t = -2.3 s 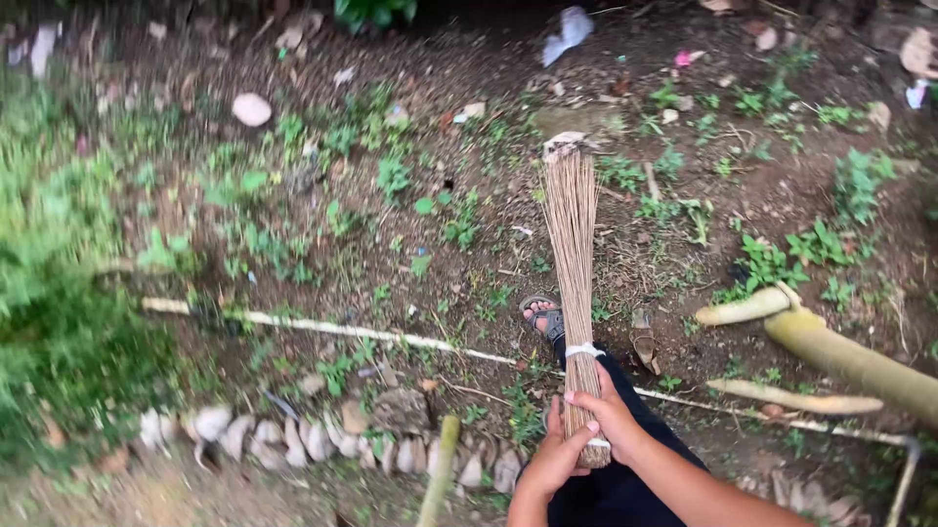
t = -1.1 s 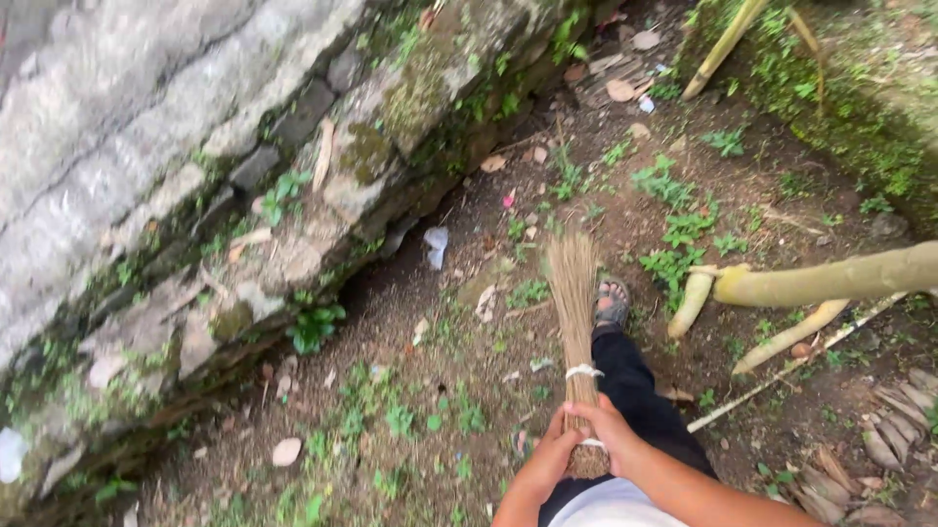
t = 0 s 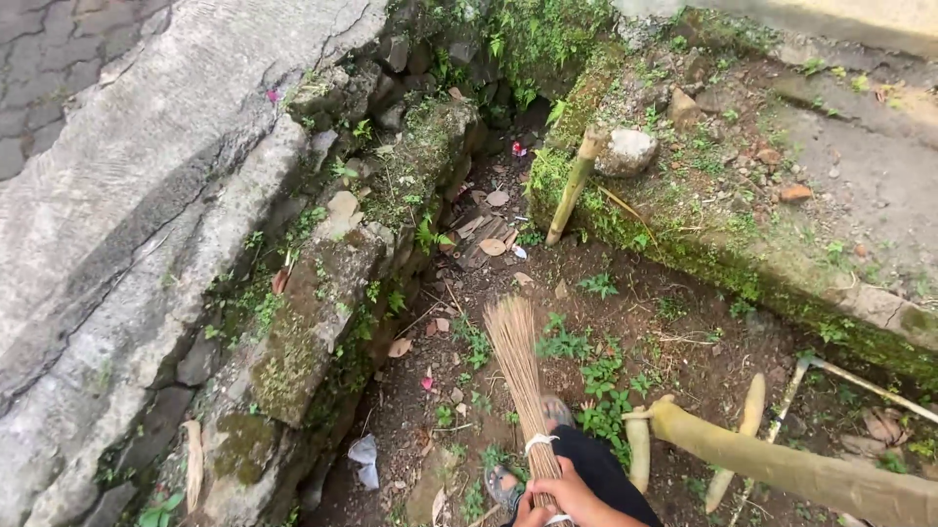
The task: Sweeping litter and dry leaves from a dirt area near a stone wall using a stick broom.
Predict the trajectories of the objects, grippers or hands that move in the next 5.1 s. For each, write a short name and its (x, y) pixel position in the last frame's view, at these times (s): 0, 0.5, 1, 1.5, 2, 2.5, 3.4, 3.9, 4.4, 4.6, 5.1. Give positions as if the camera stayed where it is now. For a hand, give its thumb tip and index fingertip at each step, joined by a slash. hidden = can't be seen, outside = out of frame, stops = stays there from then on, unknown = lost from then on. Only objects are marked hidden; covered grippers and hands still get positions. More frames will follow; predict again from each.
stick broom: (532, 417) (519, 324) (512, 216) (505, 239) (509, 237) (492, 284) hidden hidden (531, 245) (500, 236) (474, 224)
left hand: (552, 505)/(551, 467) (537, 394)/(534, 375) (530, 261)/(519, 261) (541, 266)/(538, 275) (531, 279)/(530, 287) (543, 312)/(540, 319) unknown
right hand: (534, 481)/(541, 461) (525, 365)/(526, 354) (513, 249)/(518, 233) (528, 259)/(525, 247) (519, 275)/(527, 261) (529, 313)/(529, 292) unknown

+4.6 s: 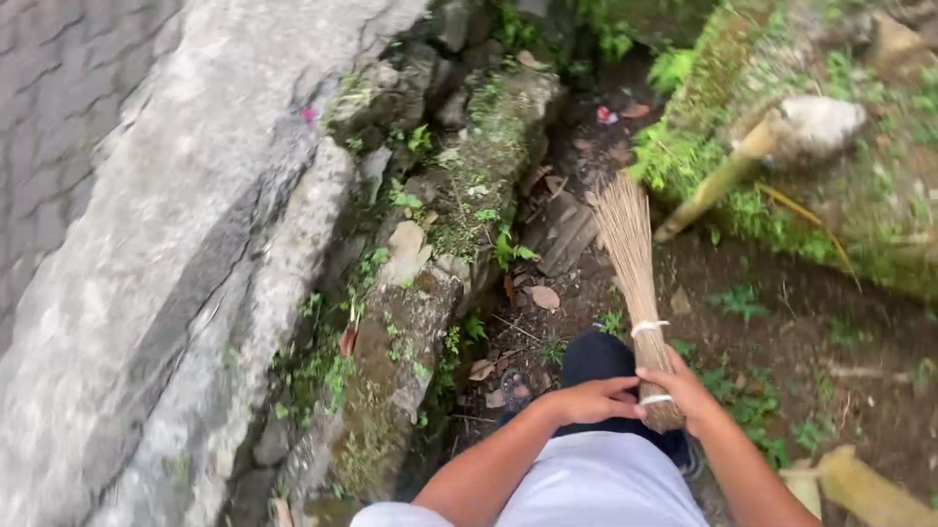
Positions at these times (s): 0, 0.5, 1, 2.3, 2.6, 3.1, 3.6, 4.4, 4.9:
stick broom: (642, 305) (595, 278) (615, 84) (609, 133) (625, 92) (611, 108) (605, 155) (620, 161) (553, 263)
red and white wrapper: (605, 114) (605, 114) (605, 114) (554, 105) (541, 312) stops
left hand: (638, 414)/(645, 385) (529, 313)/(529, 319) (568, 225)/(567, 219) (569, 202)/(570, 204) (577, 196)/(576, 199) (616, 169)/(611, 188) (649, 197)/(654, 218) (631, 219)/(631, 238) (570, 299)/(578, 307)
right hand: (640, 378)/(647, 352) (595, 356)/(624, 322) (600, 135)/(621, 116) (601, 171)/(622, 160) (604, 128)/(621, 124) (605, 152)/(625, 136) (650, 190)/(654, 171) (630, 207)/(643, 180) (590, 319)/(598, 284)

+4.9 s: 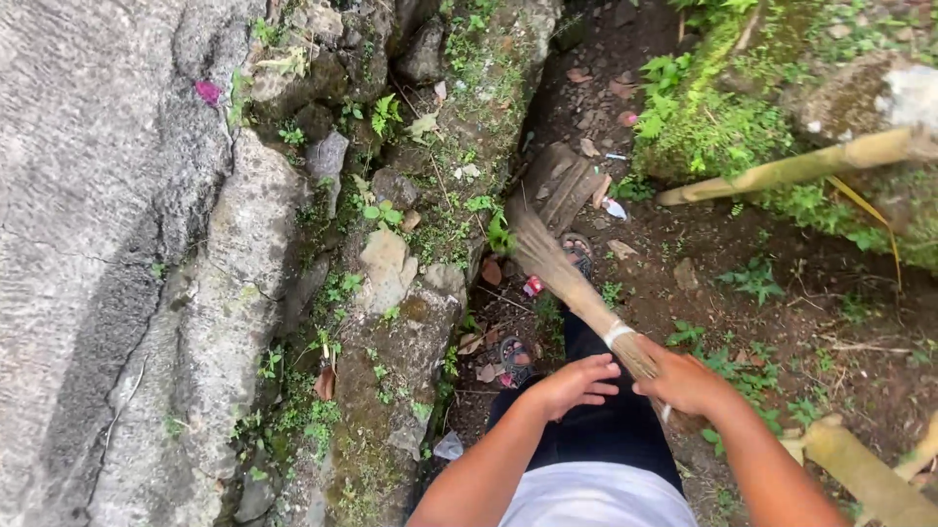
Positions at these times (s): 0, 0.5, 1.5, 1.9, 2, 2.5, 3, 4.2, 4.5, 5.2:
stick broom: (583, 300) (600, 324) (565, 385) (552, 350) (551, 389) (603, 384) outside (594, 472) outside outside
crumpled white plastic bag: (448, 446) (448, 446) (448, 446) (448, 446) (448, 446) (448, 446) outside (451, 483) stops
red and white wrapper: (532, 285) (532, 285) (532, 285) (532, 285) (472, 343) (448, 521) outside outside stops
left hand: (614, 365)/(614, 354) (591, 400)/(587, 384) (617, 464)/(628, 435) (588, 398)/(595, 394) (598, 425)/(607, 419) (662, 466)/(668, 450) outside outside/(667, 513) outside outside
right hand: (637, 387)/(641, 329) (623, 382)/(628, 342) (630, 464)/(628, 401) (589, 388)/(585, 359) (598, 413)/(589, 386) (653, 461)/(640, 422) outside outside/(638, 492) outside outside

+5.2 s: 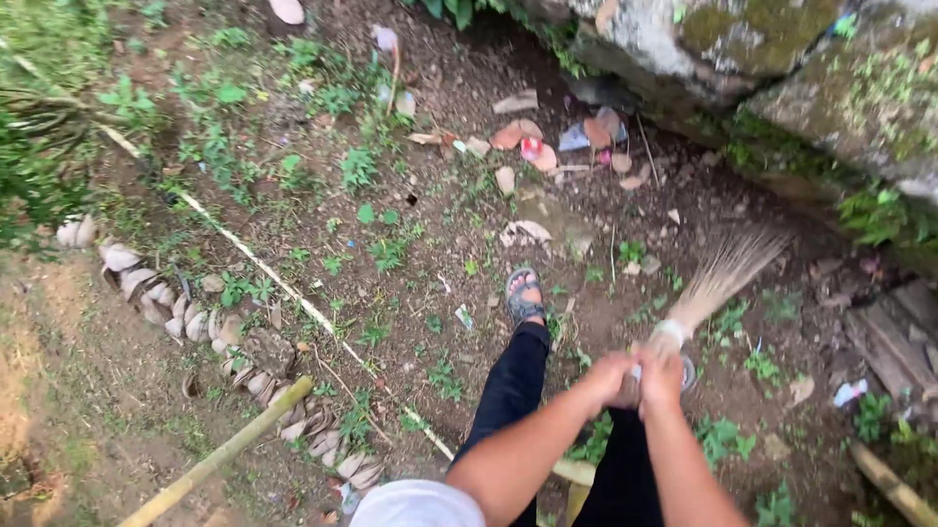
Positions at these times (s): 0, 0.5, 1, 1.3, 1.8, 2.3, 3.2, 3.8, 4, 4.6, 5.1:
stick broom: (689, 315) (476, 208) (557, 302) (432, 245) (557, 334) (603, 370) outside outside (704, 298) (356, 75) (304, 28)
crumpled white plastic bag: (577, 136) (407, 128) (425, 140) stops
left hand: (633, 358)/(638, 360) (512, 313)/(506, 300) (520, 348)/(531, 350) (457, 324)/(453, 308) (519, 379)/(525, 376) outside/(597, 510) outside outside/(702, 484) (592, 476)/(591, 429) (326, 278)/(372, 261) (231, 268)/(285, 239)
right hand: (635, 347)/(648, 341) (504, 304)/(520, 260) (516, 335)/(527, 331) (448, 314)/(462, 284) (523, 374)/(534, 368) outside/(625, 488) outside (743, 473)/(825, 447) (603, 420)/(667, 358) (327, 242)/(389, 192) (270, 240)/(346, 188)

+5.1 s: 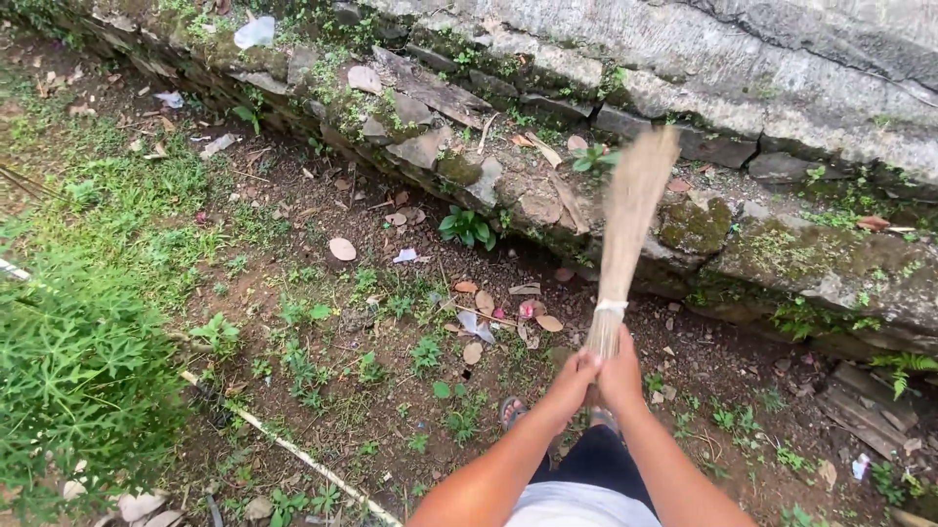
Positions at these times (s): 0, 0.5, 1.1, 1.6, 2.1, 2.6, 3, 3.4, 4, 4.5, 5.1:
stick broom: (620, 261) (553, 267) (526, 259) (595, 318) (591, 238) (560, 353) (573, 387) (538, 368) (507, 346) (430, 317) (496, 307)
crumpled white plastic bag: (476, 325) (476, 325) (476, 325) (476, 325) (476, 325) (476, 325) (476, 325) (476, 325) (476, 325) (328, 263) (345, 303)
red and white wrapper: (528, 309) (528, 309) (528, 309) (528, 309) (528, 309) (528, 309) (528, 309) (528, 309) (528, 309) (528, 309) (492, 263)
pale strip of dry bark: (569, 202) (569, 202) (569, 202) (563, 201) (422, 235) stops
left hand: (597, 361)/(594, 351) (587, 350)/(588, 356) (594, 330)/(588, 328) (602, 380)/(612, 389) (607, 328)/(583, 323) (617, 411)/(580, 388) (592, 417)/(582, 410) (522, 411)/(526, 408) (502, 371)/(507, 383) (460, 380)/(455, 378) (492, 340)/(497, 348)
right hand: (589, 352)/(618, 321) (588, 346)/(594, 312) (580, 334)/(576, 302) (604, 384)/(608, 353) (586, 311)/(594, 286) (596, 409)/(577, 397) unknown

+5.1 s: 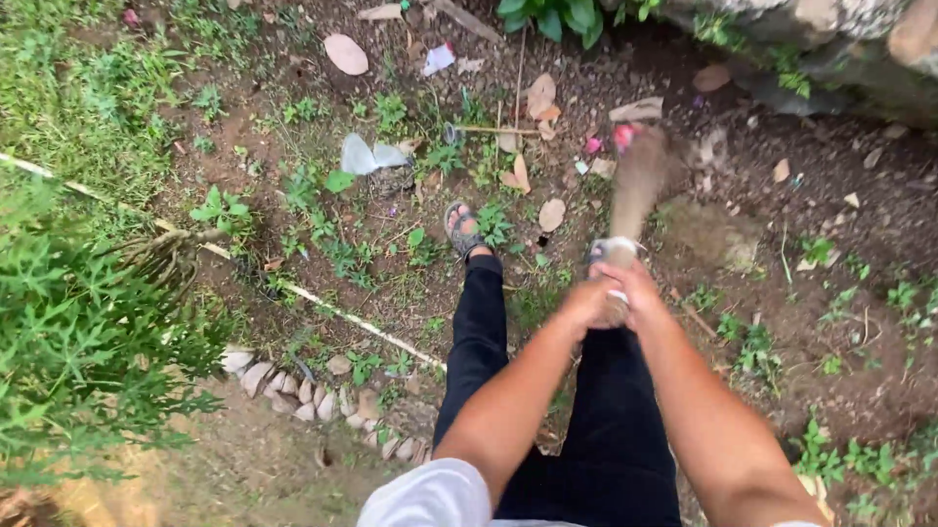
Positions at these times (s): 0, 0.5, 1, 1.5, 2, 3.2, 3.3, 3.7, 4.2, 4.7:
stick broom: (627, 227) (480, 199) (434, 207) (602, 229) (568, 137) (491, 206) (533, 223) (374, 119) (331, 228) (450, 197)
red and white wrapper: (624, 136) (404, 36) (403, 68) stops
left hand: (616, 287)/(621, 292) (494, 327)/(494, 305) (439, 277)/(441, 270) (561, 320)/(555, 300) (553, 218)/(552, 213) (471, 309)/(475, 297) (497, 289)/(510, 286) (416, 207)/(417, 198) (393, 266)/(413, 259) (455, 298)/(471, 296)
right hand: (599, 267)/(603, 255) (476, 312)/(505, 266) (424, 262)/(436, 243) (554, 300)/(586, 278) (548, 202)/(566, 177) (456, 288)/(489, 260) (488, 273)/(519, 259) (390, 190)/(410, 160) (358, 268)/(372, 231) (433, 284)/(459, 255)

